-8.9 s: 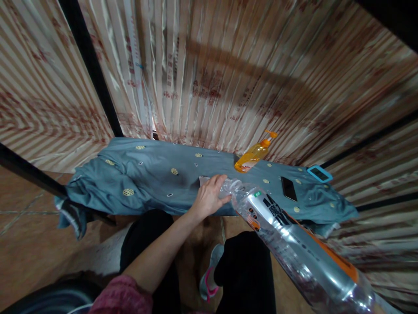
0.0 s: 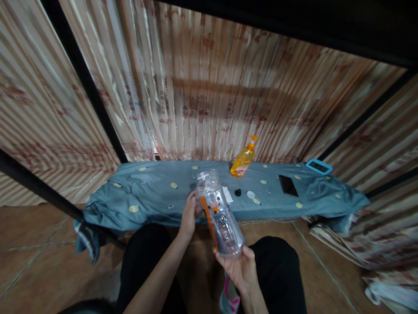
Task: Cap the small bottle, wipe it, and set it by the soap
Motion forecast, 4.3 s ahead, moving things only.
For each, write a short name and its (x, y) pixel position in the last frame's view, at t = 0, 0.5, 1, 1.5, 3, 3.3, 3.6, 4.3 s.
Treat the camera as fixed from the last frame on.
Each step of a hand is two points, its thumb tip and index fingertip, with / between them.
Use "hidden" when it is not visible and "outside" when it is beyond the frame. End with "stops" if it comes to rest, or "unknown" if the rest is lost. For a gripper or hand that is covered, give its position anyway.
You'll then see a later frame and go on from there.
large clear bottle with orange and silver label: (219, 215) (192, 213) (179, 183) stops
black bottle cap: (238, 192) (238, 192) (238, 192) (238, 192) (237, 194) (230, 170) (216, 171) (216, 173)
translucent white bottle cap: (251, 194) (251, 194) (251, 194) (252, 198) hidden (240, 191) stops
left hand: (194, 196)/(198, 192) (196, 212)/(188, 206) (187, 187)/(177, 179) (189, 188)/(178, 177) (215, 194)/(210, 180) (215, 195)/(213, 181) stops
right hand: (242, 245)/(230, 238) (220, 239)/(220, 226) (241, 202)/(248, 196) (248, 197)/(252, 195) (232, 194)/(234, 191) (227, 175)/(227, 170) (218, 175)/(212, 172) (217, 177)/(217, 174)

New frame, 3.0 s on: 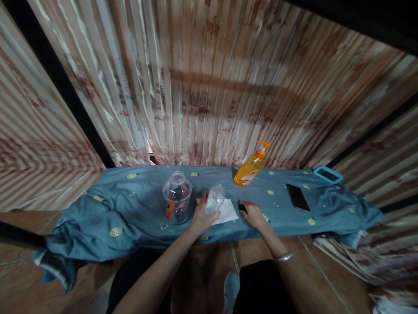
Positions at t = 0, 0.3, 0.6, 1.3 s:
black bottle cap: (242, 208) (239, 185) (223, 188) (222, 189)
right hand: (237, 208)/(239, 204) (234, 191)/(234, 183) (224, 193)/(217, 189) (223, 194)/(222, 190)

